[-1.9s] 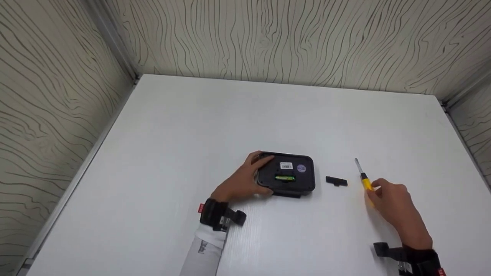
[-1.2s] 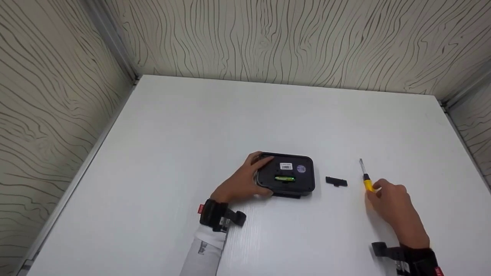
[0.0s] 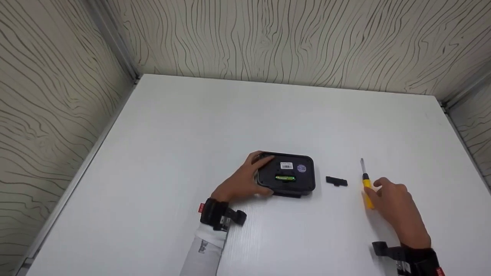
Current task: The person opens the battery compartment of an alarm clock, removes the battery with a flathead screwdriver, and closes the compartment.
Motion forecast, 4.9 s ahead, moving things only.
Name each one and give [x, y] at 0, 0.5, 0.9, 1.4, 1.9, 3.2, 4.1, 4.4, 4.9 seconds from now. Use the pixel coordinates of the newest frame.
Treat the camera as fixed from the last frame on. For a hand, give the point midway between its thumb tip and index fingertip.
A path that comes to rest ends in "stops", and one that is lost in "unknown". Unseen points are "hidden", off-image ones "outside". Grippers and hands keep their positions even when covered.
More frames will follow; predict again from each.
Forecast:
left hand: [279, 180] [279, 180] [279, 180] [279, 180] [279, 180] [294, 187] [299, 193] stops
right hand: [375, 196] [369, 189] [360, 183] [355, 180] [357, 180] [361, 183] stops

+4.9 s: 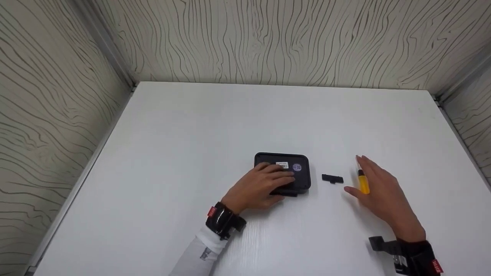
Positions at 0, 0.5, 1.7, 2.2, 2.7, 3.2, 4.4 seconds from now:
left hand: [295, 195] [295, 196] [291, 187] [291, 186] [292, 186] [290, 181] [265, 169]

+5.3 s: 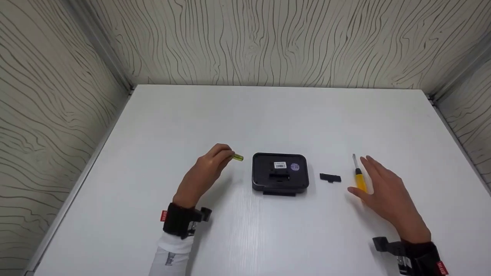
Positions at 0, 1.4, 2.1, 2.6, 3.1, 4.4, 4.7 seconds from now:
green and gold battery: [236, 156] [209, 164] [205, 169] [202, 172] stops
left hand: [239, 165] [212, 173] [209, 176] [205, 178] [202, 180] [207, 175] [215, 172]

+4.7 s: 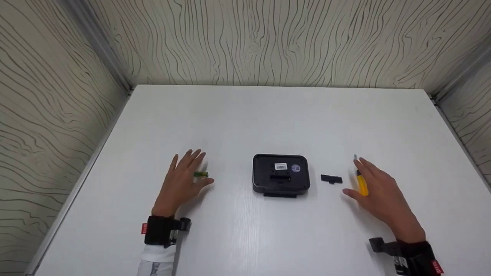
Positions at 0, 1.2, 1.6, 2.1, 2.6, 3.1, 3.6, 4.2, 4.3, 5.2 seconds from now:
left hand: [215, 173] [259, 180] [274, 183] stops
right hand: [355, 184] [339, 185] [336, 186] [336, 186] [335, 188] [337, 189] [338, 191] [340, 191] [340, 191] [333, 183]

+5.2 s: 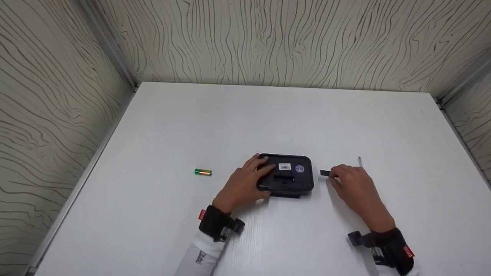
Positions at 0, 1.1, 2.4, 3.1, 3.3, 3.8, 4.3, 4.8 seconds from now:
black battery compartment cover: [330, 174] [289, 176] [283, 177] stops
right hand: [337, 185] [298, 188] [290, 187] [290, 187] [289, 187] [289, 188] [289, 191] [292, 186]

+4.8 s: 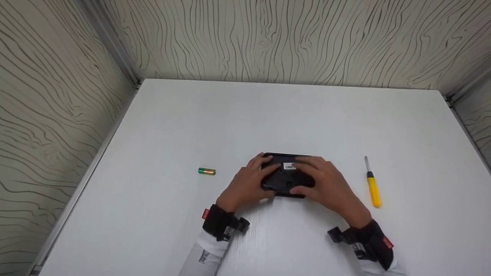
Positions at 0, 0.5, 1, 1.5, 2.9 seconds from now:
left hand: [283, 184] [283, 185] [285, 184] [293, 179] [279, 184]
right hand: [297, 186] [310, 182] [313, 180] [312, 179] [300, 190]

